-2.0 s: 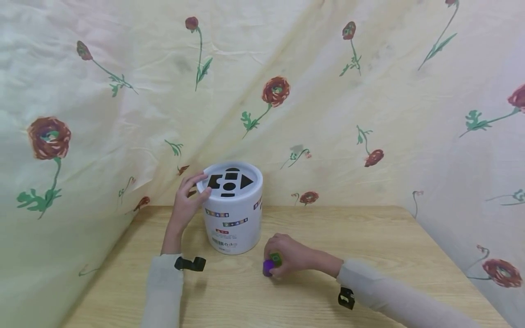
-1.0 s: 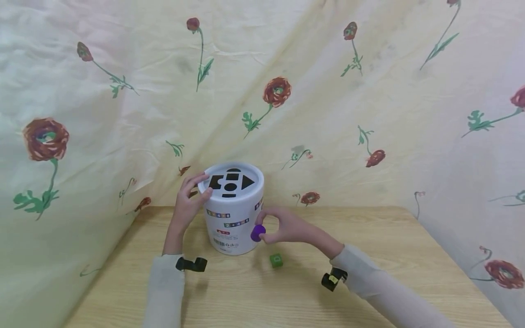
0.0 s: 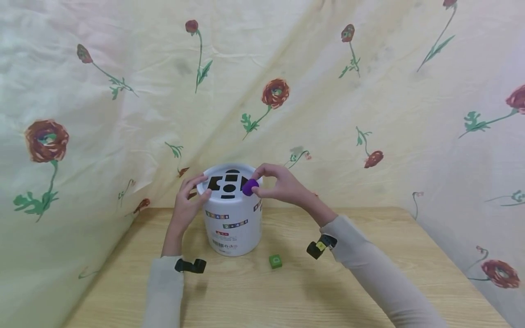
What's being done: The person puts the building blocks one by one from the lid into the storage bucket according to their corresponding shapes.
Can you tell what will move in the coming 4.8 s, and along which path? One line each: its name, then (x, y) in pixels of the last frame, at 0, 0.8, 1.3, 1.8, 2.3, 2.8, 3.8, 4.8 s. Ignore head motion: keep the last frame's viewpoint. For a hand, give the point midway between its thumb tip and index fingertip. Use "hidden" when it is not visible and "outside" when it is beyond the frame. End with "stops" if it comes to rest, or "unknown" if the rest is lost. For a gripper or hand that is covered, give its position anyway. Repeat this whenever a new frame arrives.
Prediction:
purple cylinder block: (250, 188) (241, 183) (232, 184) (232, 184) (231, 185) (230, 186) hidden hidden
right hand: (261, 187) (252, 182) (244, 182) (242, 183) (240, 185) (238, 186) (237, 186) (243, 184)

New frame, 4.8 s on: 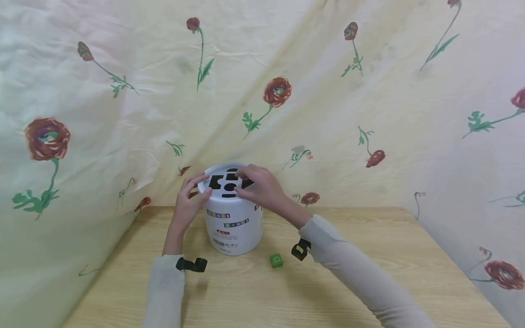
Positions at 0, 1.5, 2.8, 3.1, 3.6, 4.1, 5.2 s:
green cube block: (276, 261) (276, 261) (276, 260) (276, 260) (275, 260) (273, 259) (268, 229)
right hand: (244, 183) (277, 247) (284, 262) (284, 262) (283, 263) (282, 260) (277, 232)

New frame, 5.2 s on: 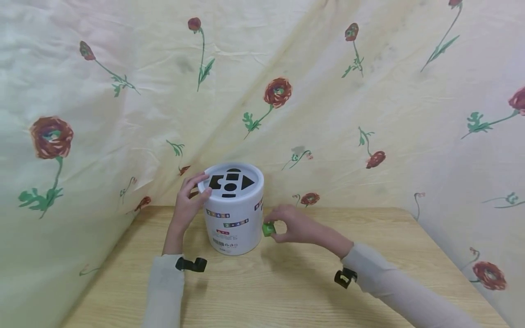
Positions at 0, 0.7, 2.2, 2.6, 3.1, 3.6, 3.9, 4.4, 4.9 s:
green cube block: (268, 229) (261, 194) (230, 167) (232, 169) (232, 170) (232, 174) (231, 174) (231, 175) hidden
right hand: (277, 232) (270, 197) (239, 167) (241, 169) (240, 171) stops

